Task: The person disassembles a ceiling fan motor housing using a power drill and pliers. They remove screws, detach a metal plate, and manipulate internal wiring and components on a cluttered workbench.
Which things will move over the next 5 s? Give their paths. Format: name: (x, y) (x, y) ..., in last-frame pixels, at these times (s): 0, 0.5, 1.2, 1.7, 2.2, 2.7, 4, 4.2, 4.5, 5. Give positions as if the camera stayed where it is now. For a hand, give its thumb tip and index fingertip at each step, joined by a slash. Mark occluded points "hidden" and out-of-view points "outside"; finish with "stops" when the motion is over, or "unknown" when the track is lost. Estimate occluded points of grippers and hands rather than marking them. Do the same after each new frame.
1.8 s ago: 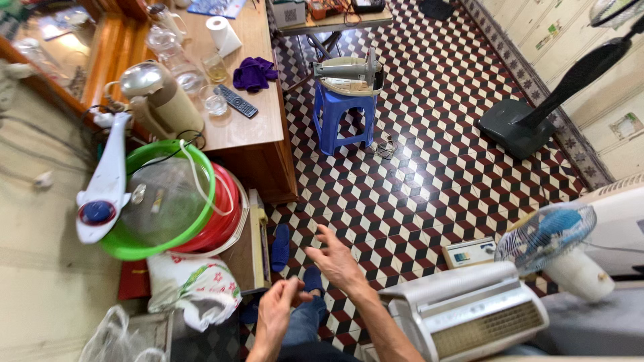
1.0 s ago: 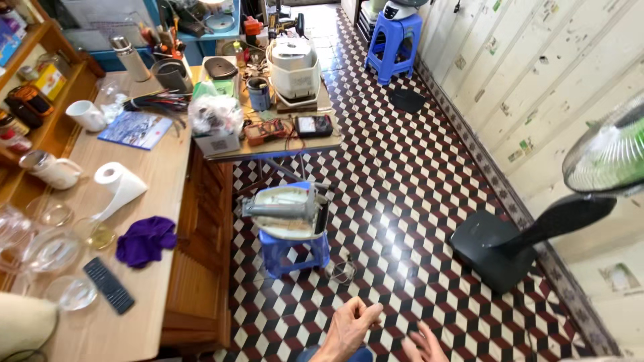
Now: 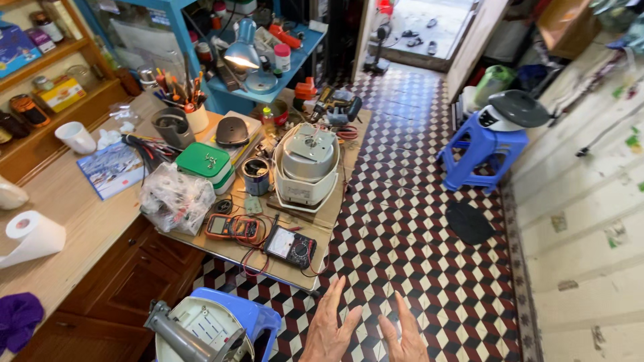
grey metal plate with wired thermostat: (311, 144) (311, 144) (311, 144) (304, 168) (289, 199) (271, 217) (306, 175) (305, 174) (307, 167) (305, 168)
left hand: (358, 311)/(339, 279) (371, 212)/(353, 202) (314, 139)/(303, 139) (309, 138)/(306, 146) (297, 162)/(298, 171) (284, 177)/(285, 185) (305, 136)/(311, 142) (311, 131)/(307, 137) (320, 116)/(306, 119) (324, 125)/(316, 130)
right hand: (386, 321)/(401, 297) (415, 218)/(418, 208) (347, 119)/(344, 115) (333, 118)/(333, 117) (328, 123)/(328, 119) (320, 135)/(321, 132) (342, 109)/(340, 109) (343, 110)/(339, 111) (345, 117)/(340, 118) (349, 146)/(346, 149)

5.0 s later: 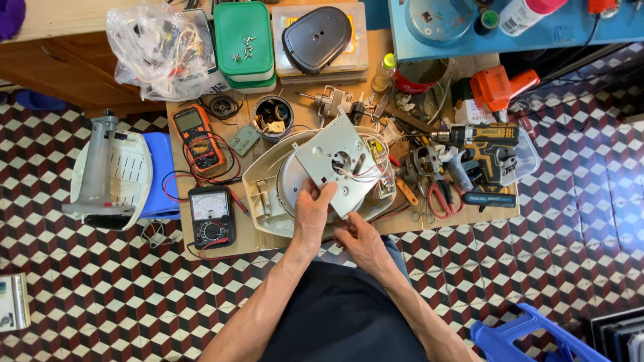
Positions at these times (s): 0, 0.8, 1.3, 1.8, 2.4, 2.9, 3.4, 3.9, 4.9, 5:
yellow and black cordless drill: (489, 144) (508, 116) (552, 119) (461, 168) (447, 172) (446, 173) (424, 189) (419, 182) (425, 173) (427, 179)
left hand: (332, 186)/(328, 176) (345, 177)/(330, 168) (334, 179)/(321, 171) (339, 184)/(333, 176) (338, 185)/(329, 176) (339, 185)/(329, 175) (344, 184)/(336, 175) (346, 184)/(342, 177) stops
right hand: (336, 230)/(337, 225) (478, 139)/(479, 142) (499, 152)/(494, 139) (442, 179)/(442, 172) (437, 179)/(434, 168) (436, 179)/(432, 168) (425, 183)/(408, 166) (435, 179)/(414, 176) (431, 178)/(422, 169) (441, 180)/(417, 178)

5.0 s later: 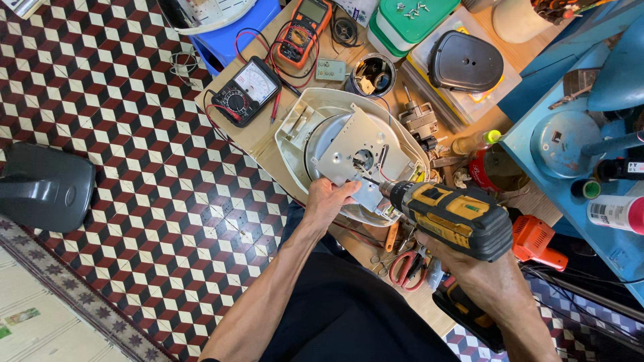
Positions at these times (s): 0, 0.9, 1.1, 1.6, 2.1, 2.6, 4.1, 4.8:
grey metal plate with wired thermostat: (362, 160) (362, 156) (365, 153) (373, 150) (369, 158) stops
yellow and black cordless drill: (453, 218) (457, 231) (460, 229) (458, 227) (453, 227) (491, 226) (490, 312) (472, 301)
left hand: (357, 184)/(358, 181) (354, 177)/(355, 178) (355, 173)/(353, 183) (368, 178)/(365, 161) (368, 171)/(370, 164) (361, 177)/(358, 171) (314, 49)/(308, 39) (295, 147)/(289, 132)
right hand: (427, 253)/(415, 232) (422, 248)/(423, 225) (421, 241)/(422, 222) (423, 241)/(423, 224) (416, 242)/(421, 222) (430, 198)/(434, 184) (473, 310)/(466, 304) (451, 294)/(453, 290)

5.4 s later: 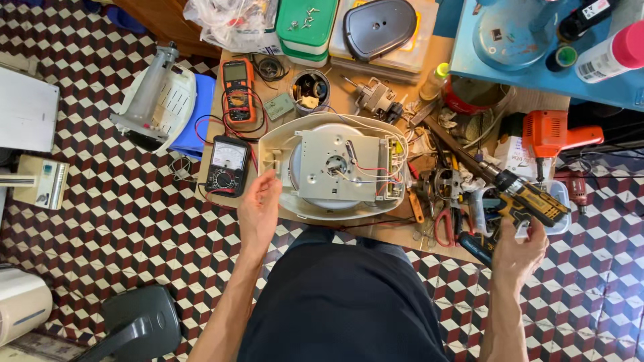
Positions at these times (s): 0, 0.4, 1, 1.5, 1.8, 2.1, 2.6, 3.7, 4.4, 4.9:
grey metal plate with wired thermostat: (337, 166) (331, 171) (328, 170) (375, 162) (389, 162) (393, 164) (397, 164) (400, 160) (397, 161) (395, 165)
yellow and black cordless drill: (525, 201) (500, 199) stops
left hand: (279, 184)/(275, 174) (300, 192)/(299, 190) (309, 196)/(312, 199) (350, 183)/(347, 144) (373, 180)/(375, 145) (379, 178)/(384, 146) (380, 175)/(387, 147) (378, 164)/(383, 146) (378, 175)/(382, 145) (378, 174)/(388, 148)
right hand: (504, 220)/(531, 218) (344, 207)/(356, 190) (331, 206)/(342, 183) (377, 191)/(374, 201) (388, 190)/(380, 190) (394, 190)/(380, 190) (395, 188)/(382, 188) (398, 183)/(384, 189) (397, 186)/(384, 190) (397, 194)/(385, 195)

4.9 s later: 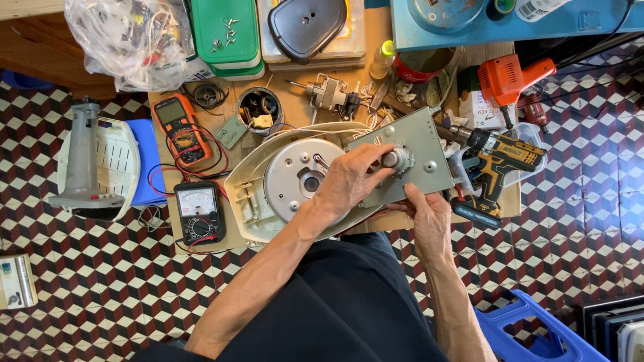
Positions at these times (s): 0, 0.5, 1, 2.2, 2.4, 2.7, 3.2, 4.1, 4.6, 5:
grey metal plate with wired thermostat: (404, 159) (399, 166) (397, 172) (385, 172) (380, 186) (349, 193) (327, 193) (325, 193) (320, 194) (328, 192)
left hand: (390, 174)/(392, 145) (373, 179)/(371, 162) (368, 169)/(368, 161) (373, 196)/(366, 159) (373, 207)/(361, 175) (343, 204)/(344, 181) (284, 205)/(303, 201) (303, 215)/(307, 203) (294, 210)/(300, 201) (300, 210)/(307, 201)
right hand: (413, 186)/(399, 189) (413, 190)/(406, 186) (415, 194)/(413, 194) (395, 203)/(384, 206) (390, 212)/(386, 207) (363, 227)/(364, 204) (330, 238)/(327, 212) (314, 212)/(318, 209) (371, 209)/(370, 201) (361, 208)/(361, 198)

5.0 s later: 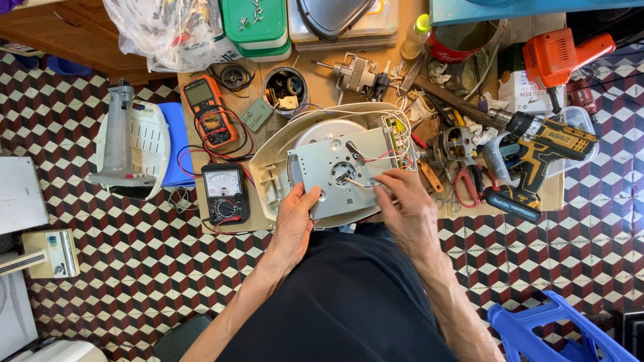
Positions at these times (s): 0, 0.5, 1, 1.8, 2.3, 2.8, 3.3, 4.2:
grey metal plate with wired thermostat: (344, 173) (343, 172) (337, 174) (350, 172) (354, 170) (355, 166) stops
round metal motor end bracket: (456, 144) (456, 144) (456, 144) (456, 144) (467, 139) (472, 114) stops
orange-handled pliers: hidden hidden hidden hidden hidden hidden (458, 153) (480, 181)
left hand: (315, 189)/(323, 181) (317, 188)/(322, 179) (319, 188)/(317, 181) (342, 183)/(328, 174) (347, 179)/(331, 169) (347, 177)/(332, 168) (343, 176)/(332, 167) (344, 176)/(337, 169)
right hand: (377, 189)/(377, 178) (353, 187)/(355, 182) (458, 200)/(462, 206) (458, 177)/(478, 160) (476, 145)/(480, 140) (491, 131)/(483, 124) (445, 167)/(450, 169) (500, 188)/(504, 197)

